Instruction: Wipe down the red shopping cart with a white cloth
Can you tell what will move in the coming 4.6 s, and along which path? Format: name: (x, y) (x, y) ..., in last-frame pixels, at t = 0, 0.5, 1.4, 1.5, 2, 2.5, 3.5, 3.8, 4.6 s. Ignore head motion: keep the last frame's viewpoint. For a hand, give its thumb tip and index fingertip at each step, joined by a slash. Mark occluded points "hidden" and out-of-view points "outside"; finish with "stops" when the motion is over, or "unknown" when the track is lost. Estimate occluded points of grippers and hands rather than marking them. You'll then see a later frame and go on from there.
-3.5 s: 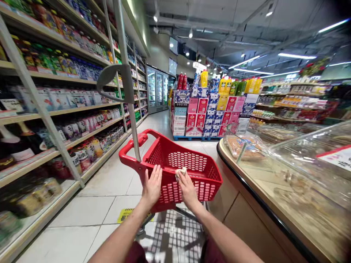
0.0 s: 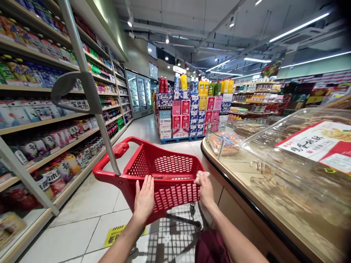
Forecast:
white cloth: (201, 177) (201, 178) (174, 178) (178, 176) (184, 176) (166, 177) (151, 174) (165, 175) (177, 171)
left hand: (149, 194)/(154, 179) (159, 195)/(163, 181) (148, 194)/(152, 178) (145, 194)/(149, 178) (143, 196)/(145, 179) (133, 194)/(135, 177) (121, 189)/(121, 178) (133, 185)/(128, 175) (144, 188)/(145, 170)
right hand: (197, 184)/(191, 174) (197, 185)/(191, 175) (180, 186)/(173, 177) (183, 186)/(175, 177) (178, 185)/(172, 175) (162, 184)/(155, 175) (152, 183)/(144, 175) (164, 188)/(158, 176) (177, 174)/(170, 167)

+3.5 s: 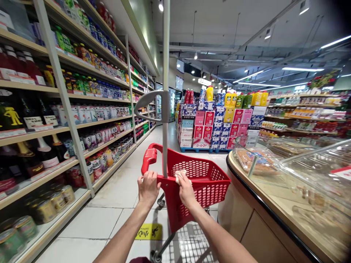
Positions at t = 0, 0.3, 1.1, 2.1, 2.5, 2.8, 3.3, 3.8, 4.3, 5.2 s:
red shopping cart: (184, 181) (185, 181) (189, 186) (186, 196) (182, 197) (183, 200) (191, 203) (190, 202) (192, 204) (193, 201)
white cloth: (180, 175) (194, 178) (208, 177) (184, 176) (182, 176) (179, 180) (185, 179) (200, 183) (211, 185) (189, 179)
left hand: (157, 181)/(157, 173) (168, 180)/(163, 171) (176, 185)/(177, 170) (166, 205)/(171, 182) (162, 210)/(168, 185) (161, 212)/(168, 187) (186, 191)/(184, 174) (197, 187)/(196, 179) (203, 188)/(204, 181) (198, 183)/(199, 180)
right hand: (181, 183)/(175, 174) (193, 191)/(187, 177) (208, 179)/(201, 171) (193, 186)/(185, 176) (189, 187)/(180, 179) (183, 188)/(177, 180) (190, 183)/(186, 170) (215, 183)/(210, 172) (226, 186)/(221, 171) (234, 189)/(229, 174)

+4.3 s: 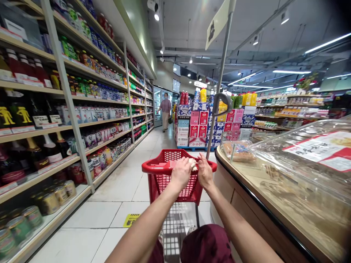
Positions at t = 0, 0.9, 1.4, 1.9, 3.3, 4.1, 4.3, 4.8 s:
red shopping cart: (177, 177) (177, 176) (177, 176) (177, 174) (179, 173) (181, 170) (178, 171) (168, 177)
white cloth: (191, 163) (175, 160) (187, 162) (189, 164) (194, 164) (181, 159) (191, 166) (186, 169)
left hand: (185, 165)/(187, 161) (181, 162)/(183, 160) (183, 163)/(184, 160) (184, 163)/(185, 160) (187, 165)/(188, 161) (181, 164)/(181, 163) (183, 169)/(186, 166) (182, 172)/(187, 168)
right hand: (201, 161)/(200, 152) (208, 164)/(206, 155) (202, 166)/(198, 160) (199, 164)/(195, 160) (201, 165)/(197, 159) (202, 159)/(198, 157) (201, 160)/(196, 156) (204, 167)/(199, 162)

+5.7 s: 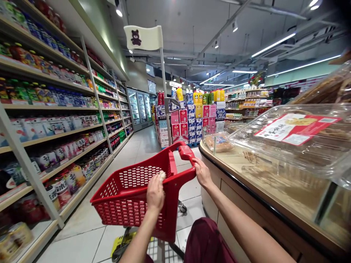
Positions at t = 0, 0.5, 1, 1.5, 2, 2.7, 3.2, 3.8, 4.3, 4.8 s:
red shopping cart: (148, 191) (154, 191) (158, 185) (162, 188) (162, 188) (163, 189) (163, 190) (162, 192) stops
white cloth: (162, 175) (189, 172) (179, 174) (148, 189) (129, 193) (141, 193) (165, 188) (207, 160) (192, 170) (183, 181)
left hand: (167, 180)/(171, 171) (181, 181)/(183, 171) (171, 182)/(174, 174) (148, 194)/(151, 186) (133, 197)/(135, 191) (141, 198)/(144, 189) unknown
right hand: (197, 164)/(191, 160) (208, 162)/(201, 158) (210, 157)/(205, 153) (202, 163)/(201, 159) (203, 162)/(201, 158) (205, 161)/(204, 156) (164, 202)/(170, 180) (206, 164)/(203, 162) (194, 172)/(191, 169) (187, 168)/(185, 169)

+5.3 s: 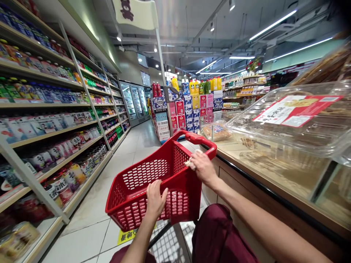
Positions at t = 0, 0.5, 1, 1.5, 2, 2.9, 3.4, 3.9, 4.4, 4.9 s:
red shopping cart: (160, 184) (160, 183) (161, 182) (162, 182) (161, 183) (161, 184) (161, 184) (161, 185) (164, 185) (167, 183)
white cloth: (190, 164) (176, 173) (185, 165) (202, 153) (182, 167) (184, 164) (201, 153) (177, 168) (164, 180) (137, 195)
left hand: (165, 189)/(163, 182) (164, 190)/(163, 182) (163, 193)/(163, 182) (155, 201)/(153, 185) (156, 201)/(152, 186) (155, 204)/(152, 187) (156, 203)/(151, 186) (155, 204)/(151, 186) (133, 215)/(124, 199) (114, 229)/(105, 212)
right hand: (191, 168)/(187, 165) (186, 172)/(181, 168) (192, 166)/(186, 164) (197, 164)/(190, 159) (188, 171)/(181, 167) (190, 171)/(182, 167) (196, 165)/(189, 160) (185, 173)/(178, 169) (169, 185)/(163, 182) (133, 212)/(127, 207)

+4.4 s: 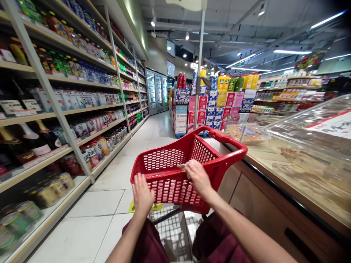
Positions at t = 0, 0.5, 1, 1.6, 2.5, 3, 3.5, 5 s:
white cloth: (184, 167) (157, 173) (157, 188) (176, 196) (197, 187) (222, 167) (228, 151) (231, 148)
left hand: (151, 189)/(146, 174) (134, 196)/(129, 180) (137, 201)/(131, 186) (161, 201)/(160, 185) (181, 200)/(186, 183) (196, 191)/(199, 173) (181, 196)/(185, 192) (185, 183)/(183, 167)
right hand: (189, 173)/(183, 168) (153, 187)/(148, 182) (155, 200)/(150, 196) (177, 198)/(171, 195) (204, 189)/(197, 184) (229, 175)/(222, 167) (227, 150)/(220, 147) (229, 156)/(222, 152)

